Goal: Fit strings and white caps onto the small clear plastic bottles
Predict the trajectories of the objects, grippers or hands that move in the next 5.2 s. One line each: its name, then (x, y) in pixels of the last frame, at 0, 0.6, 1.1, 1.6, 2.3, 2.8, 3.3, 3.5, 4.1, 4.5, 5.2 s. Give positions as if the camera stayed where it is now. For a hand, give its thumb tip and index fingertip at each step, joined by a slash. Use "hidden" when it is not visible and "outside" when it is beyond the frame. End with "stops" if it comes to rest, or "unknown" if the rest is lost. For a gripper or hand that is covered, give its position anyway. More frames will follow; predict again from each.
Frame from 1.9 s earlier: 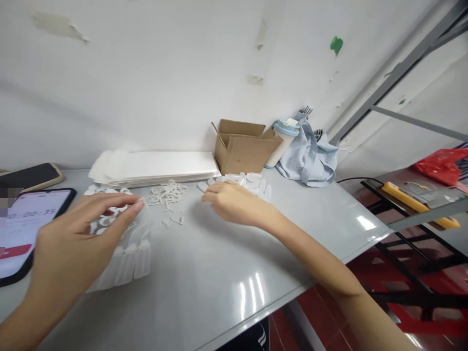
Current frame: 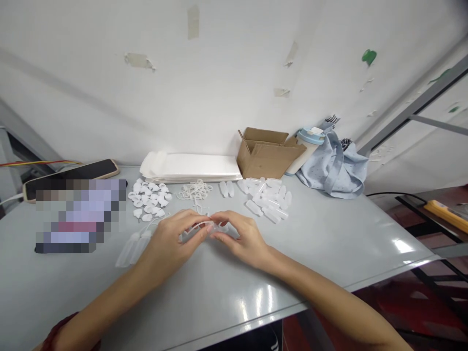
small clear plastic bottle: (212, 230) (215, 230) (214, 231) (217, 231) (211, 228) (189, 234) (187, 247) stops
white cap with string: (207, 224) (209, 226) (207, 226) (208, 222) (209, 215) (189, 221) hidden hidden hidden (185, 232) (185, 232)
small clear plastic bottle: hidden hidden hidden hidden hidden hidden hidden (227, 211) (225, 212) (218, 213) (214, 217)
left hand: (210, 226)/(214, 225) (212, 230)/(217, 225) (207, 228)/(211, 222) (211, 236)/(219, 219) (209, 232)/(212, 214) (192, 240)/(194, 225) (184, 256)/(193, 232) (195, 227)/(194, 214) (195, 215)/(200, 216) (197, 204)/(194, 201) (203, 213)/(204, 212)
right hand: (213, 234)/(209, 219) (208, 237)/(210, 219) (209, 242)/(206, 217) (209, 235)/(215, 223) (209, 234)/(212, 220) (192, 255)/(190, 228) (217, 225)/(213, 220) (226, 218)/(228, 210) (228, 218)/(226, 212) (223, 220)/(217, 213) (219, 225)/(213, 215)

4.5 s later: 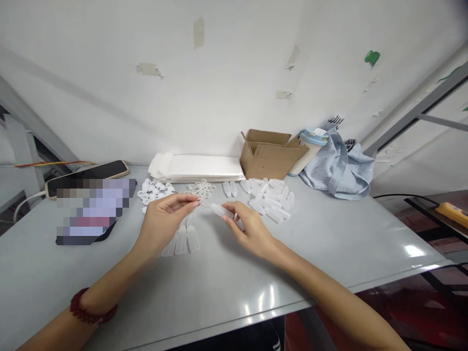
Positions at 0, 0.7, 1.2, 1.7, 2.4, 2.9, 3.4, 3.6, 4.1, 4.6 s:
small clear plastic bottle: (221, 211) (218, 214) (221, 216) (219, 219) (211, 230) (200, 236) stops
white cap with string: (203, 205) (208, 209) (217, 210) (219, 208) (211, 219) (206, 223) (201, 226) stops
small clear plastic bottle: (234, 189) (234, 189) (234, 189) (234, 189) (234, 189) (234, 189) (234, 194) (234, 196) (235, 201) (224, 212)
white cap with string: hidden hidden hidden hidden hidden hidden hidden hidden (194, 195) (205, 211)
left hand: (201, 202)/(198, 199) (207, 210)/(208, 210) (204, 225)/(223, 219) (211, 225)/(222, 214) (215, 238)/(217, 222) (202, 243)/(206, 229) (207, 235)/(204, 224) (194, 207)/(197, 204) (188, 201)/(195, 195) (204, 212)/(204, 215)
right hand: (226, 218)/(220, 211) (222, 222)/(216, 213) (222, 226)/(216, 201) (221, 224)/(217, 210) (219, 224)/(211, 221) (230, 210)/(222, 200) (226, 209)/(225, 192) (227, 209)/(226, 194) (246, 205)/(228, 199) (224, 216)/(218, 205)

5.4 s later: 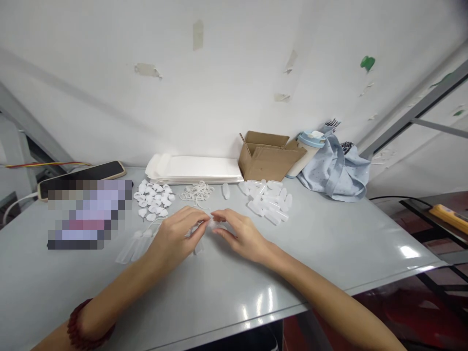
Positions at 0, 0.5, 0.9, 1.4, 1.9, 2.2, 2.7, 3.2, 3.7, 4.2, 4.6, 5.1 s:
small clear plastic bottle: (216, 223) (218, 228) (217, 231) (218, 231) (215, 229) (217, 228) (217, 228) (208, 239) stops
small clear plastic bottle: (226, 191) (226, 191) (226, 191) (226, 191) (226, 191) (226, 191) (226, 191) (226, 191) (226, 191) (227, 203) (227, 209) (221, 213)
left hand: (206, 220)/(211, 224) (211, 223)/(212, 227) (212, 228)/(211, 229) (215, 228)/(212, 229) (211, 225)/(212, 222) (208, 221)/(205, 216) (214, 236)/(222, 217) (206, 244)/(217, 231) (208, 250)/(213, 232) (202, 211)/(208, 213) (201, 206)/(208, 201) (191, 200)/(203, 192)
right hand: (216, 230)/(210, 215) (215, 231)/(210, 220) (211, 236)/(209, 229) (211, 236)/(210, 230) (213, 233)/(215, 228) (215, 223)/(216, 218) (218, 219)/(210, 218) (227, 211)/(222, 214) (241, 202)/(223, 197) (233, 205)/(224, 206) (230, 212)/(222, 208) (222, 219)/(216, 209)

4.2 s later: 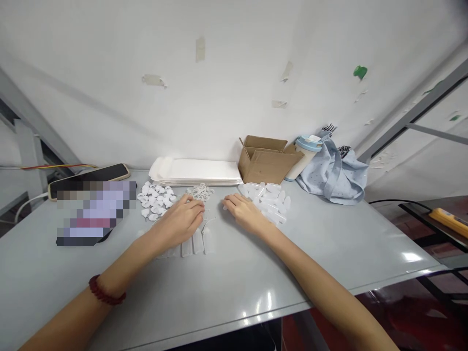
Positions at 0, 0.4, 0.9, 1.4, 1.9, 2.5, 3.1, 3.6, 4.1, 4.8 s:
small clear plastic bottle: (226, 204) (224, 209) (219, 212) (217, 214) (221, 217) (216, 233) (213, 237) stops
white cap with string: hidden (206, 200) (207, 196) (211, 204) (219, 211) (214, 224) stops
left hand: (202, 212)/(207, 214) (201, 207)/(208, 202) (192, 200)/(203, 194) (197, 206)/(209, 201) (217, 259)/(219, 230) (208, 248)/(211, 231) (205, 246)/(208, 221) (184, 209)/(186, 205) (192, 261)/(194, 233) (199, 225)/(194, 222)
right hand: (233, 206)/(223, 207) (229, 213)/(221, 209) (221, 219)/(215, 210) (220, 223)/(211, 209) (220, 222)/(219, 214) (213, 232)/(216, 229) (211, 232)/(215, 232) (231, 209)/(232, 215) (233, 210)/(231, 217) (240, 201)/(239, 206)

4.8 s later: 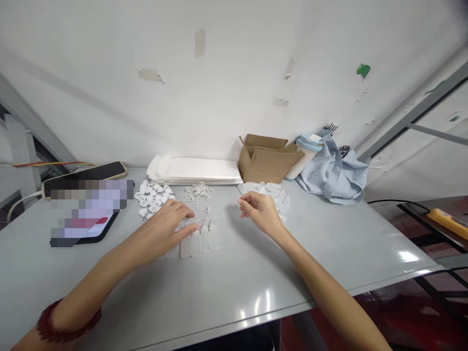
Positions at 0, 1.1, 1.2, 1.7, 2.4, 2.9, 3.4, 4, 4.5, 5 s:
small clear plastic bottle: hidden (249, 205) (247, 208) (226, 212) (224, 217) (226, 226) (228, 229) (228, 228) (221, 237) (221, 237)
white cap with string: (200, 219) (205, 207) (207, 208) (214, 212) (217, 216) (225, 214) (226, 215) (225, 215) (223, 224) (223, 225)
left hand: (198, 225)/(193, 222) (206, 209)/(204, 211) (207, 211)/(205, 215) (213, 216)/(210, 216) (215, 221)/(220, 210) (219, 228)/(227, 216) (227, 241)/(226, 214) (224, 236)/(231, 218) (220, 243)/(226, 229) (219, 244)/(224, 228)
right hand: (240, 201)/(239, 206) (249, 211)/(246, 206) (248, 214)/(244, 207) (230, 216)/(231, 209) (221, 228)/(215, 208) (222, 225)/(224, 211) (224, 225)/(234, 218) (227, 217)/(223, 220) (229, 231)/(228, 236) (228, 231)/(227, 235)

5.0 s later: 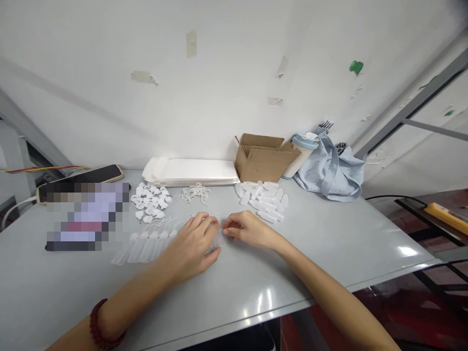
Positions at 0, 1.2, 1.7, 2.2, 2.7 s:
left hand: (217, 245)/(221, 228) (183, 201)/(191, 198) (184, 203)/(192, 201) (181, 202)/(193, 199) (187, 201)/(190, 203)

